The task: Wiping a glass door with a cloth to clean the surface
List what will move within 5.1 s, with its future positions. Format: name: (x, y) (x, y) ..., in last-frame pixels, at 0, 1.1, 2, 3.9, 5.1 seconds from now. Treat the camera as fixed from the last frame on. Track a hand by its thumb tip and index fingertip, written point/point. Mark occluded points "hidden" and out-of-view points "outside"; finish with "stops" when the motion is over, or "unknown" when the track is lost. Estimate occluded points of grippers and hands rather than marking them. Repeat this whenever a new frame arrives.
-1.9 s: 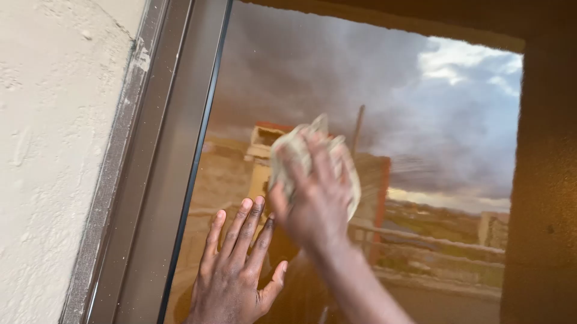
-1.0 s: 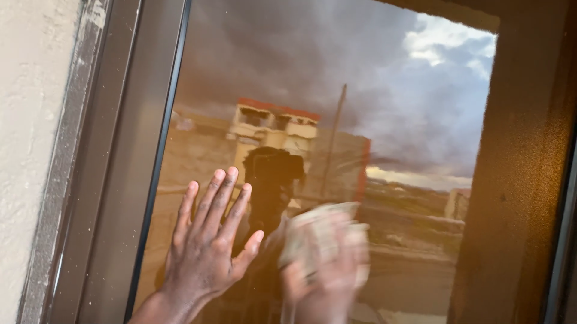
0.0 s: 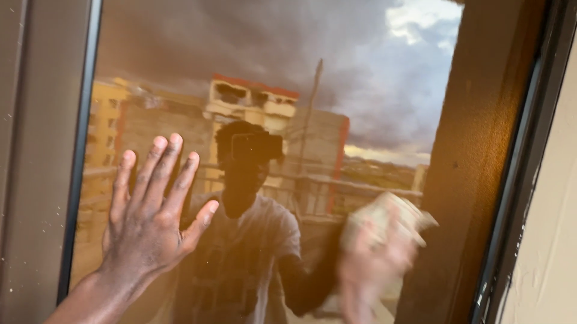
beige cleaning cloth: (388, 229) (456, 297) outside (344, 270) outside
left hand: (215, 205)/(194, 154) (292, 292)/(299, 247) outside/(297, 280) (110, 318)/(102, 263) (99, 314)/(92, 267)
right hand: (371, 226)/(393, 208) (444, 303)/(458, 278) outside (322, 277)/(335, 252) outside

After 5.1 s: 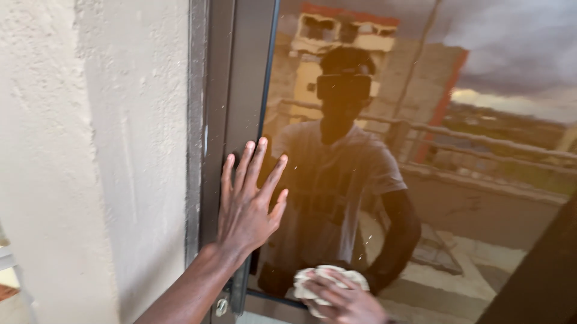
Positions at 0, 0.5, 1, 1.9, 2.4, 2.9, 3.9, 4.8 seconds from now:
beige cleaning cloth: (329, 288) (440, 116) (324, 115) (560, 32) (455, 15) outside (443, 65) (424, 161)
left hand: (284, 192)/(286, 157) (274, 196)/(256, 151) (274, 200)/(256, 161) (356, 140)/(353, 93) (353, 139)/(348, 93) (359, 140)/(352, 97) (376, 128)/(356, 71) (368, 129)/(351, 77)
right hand: (314, 310)/(300, 294) (404, 133)/(418, 99) (305, 148)/(293, 115) (513, 24)/outside (417, 39)/(424, 10) outside (402, 85)/(404, 63) (400, 176)/(404, 144)

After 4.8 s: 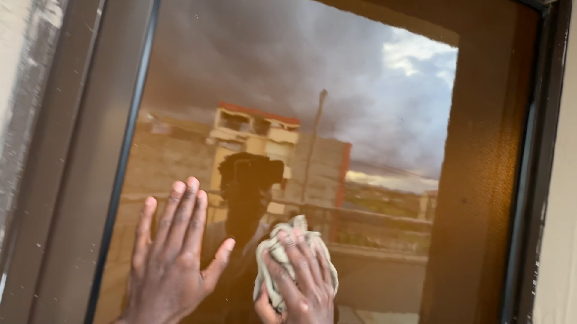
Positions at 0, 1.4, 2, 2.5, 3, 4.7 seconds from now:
beige cleaning cloth: (296, 265) (402, 187) (340, 101) (378, 109) (434, 77) (389, 69)
left hand: (231, 242)/(202, 191) (184, 174)/(149, 116) (184, 171)/(151, 119) (180, 173)/(146, 118) (184, 171)/(153, 119) (165, 181)/(128, 126)
right hand: (278, 285)/(272, 252) (389, 204)/(393, 173) (317, 111)/(331, 81) (363, 129)/(371, 91) (397, 66)/(408, 56) (373, 65)/(374, 59)

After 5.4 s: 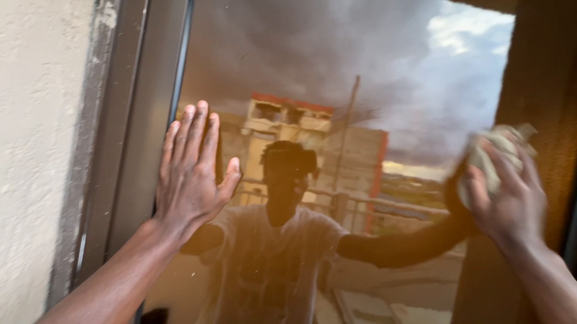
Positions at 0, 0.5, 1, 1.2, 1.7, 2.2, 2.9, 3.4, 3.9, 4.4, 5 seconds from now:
beige cleaning cloth: (496, 164) (362, 180) (427, 221) (472, 178) (217, 200) (235, 24) (454, 92) (356, 189) (449, 118) (424, 134) (442, 169)
left hand: (234, 161)/(214, 115) (230, 156)/(210, 107) (199, 174)/(186, 126) (199, 170)/(180, 125) (161, 166)/(162, 124) (171, 176)/(166, 130) (171, 171)/(170, 134) (287, 162)/(282, 124) (302, 162)/(297, 124) (296, 162)/(293, 122) (290, 164)/(285, 124)
right hand: (474, 170)/(485, 145) (333, 189)/(357, 151) (404, 235)/(404, 213) (446, 172)/(460, 154) (183, 212)/(180, 198) (202, 23)/(205, 11) (435, 89)/(450, 67) (334, 202)/(325, 183) (444, 115)/(444, 109) (401, 152)/(406, 121) (415, 168)/(434, 147)

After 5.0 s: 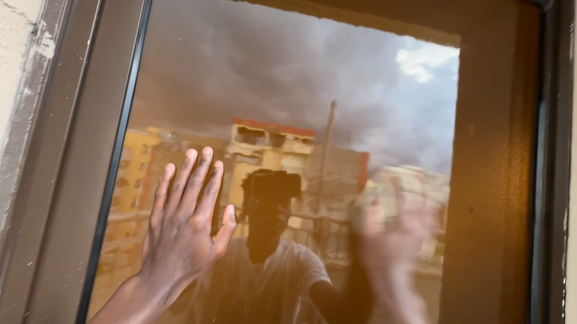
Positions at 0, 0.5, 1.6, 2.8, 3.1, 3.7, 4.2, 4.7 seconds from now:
beige cleaning cloth: (406, 202) (373, 264) (242, 235) (214, 217) (170, 295) (178, 180) (186, 193) (180, 225)
left hand: (229, 209)/(219, 161) (215, 223)/(205, 174) (208, 226)/(198, 182) (149, 259)/(146, 204) (128, 281)/(122, 232) (100, 283)/(123, 234) (98, 292)/(119, 232) (88, 294)/(117, 236)
right hand: (377, 202)/(395, 178) (350, 298)/(346, 260) (210, 260)/(209, 224) (179, 225)/(187, 182) (131, 304)/(133, 279) (143, 182)/(144, 156) (149, 200)/(141, 183) (142, 234)/(140, 212)

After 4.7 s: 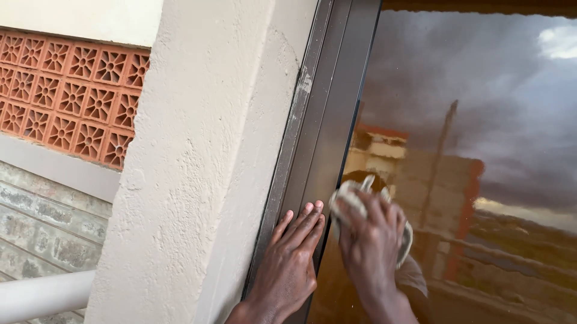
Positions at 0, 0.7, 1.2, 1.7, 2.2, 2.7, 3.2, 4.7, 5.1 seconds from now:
beige cleaning cloth: (370, 216) (346, 242) (362, 141) (339, 238) (389, 83) (343, 236) (368, 140) (372, 135) (333, 293)
left hand: (304, 254)/(326, 216) (290, 257)/(299, 202) (286, 257)/(298, 203) (287, 263)/(298, 205) (303, 251)/(305, 212) (286, 253)/(301, 213) (283, 251)/(303, 213) (287, 260)/(302, 215) (293, 268)/(301, 212)
right hand: (339, 218)/(337, 201) (327, 251)/(313, 227) (337, 131)/(338, 121) (305, 258)/(305, 249) (362, 79)/(361, 61) (316, 244)/(311, 220) (352, 142)/(341, 120) (349, 134)/(356, 102) (306, 313)/(295, 300)

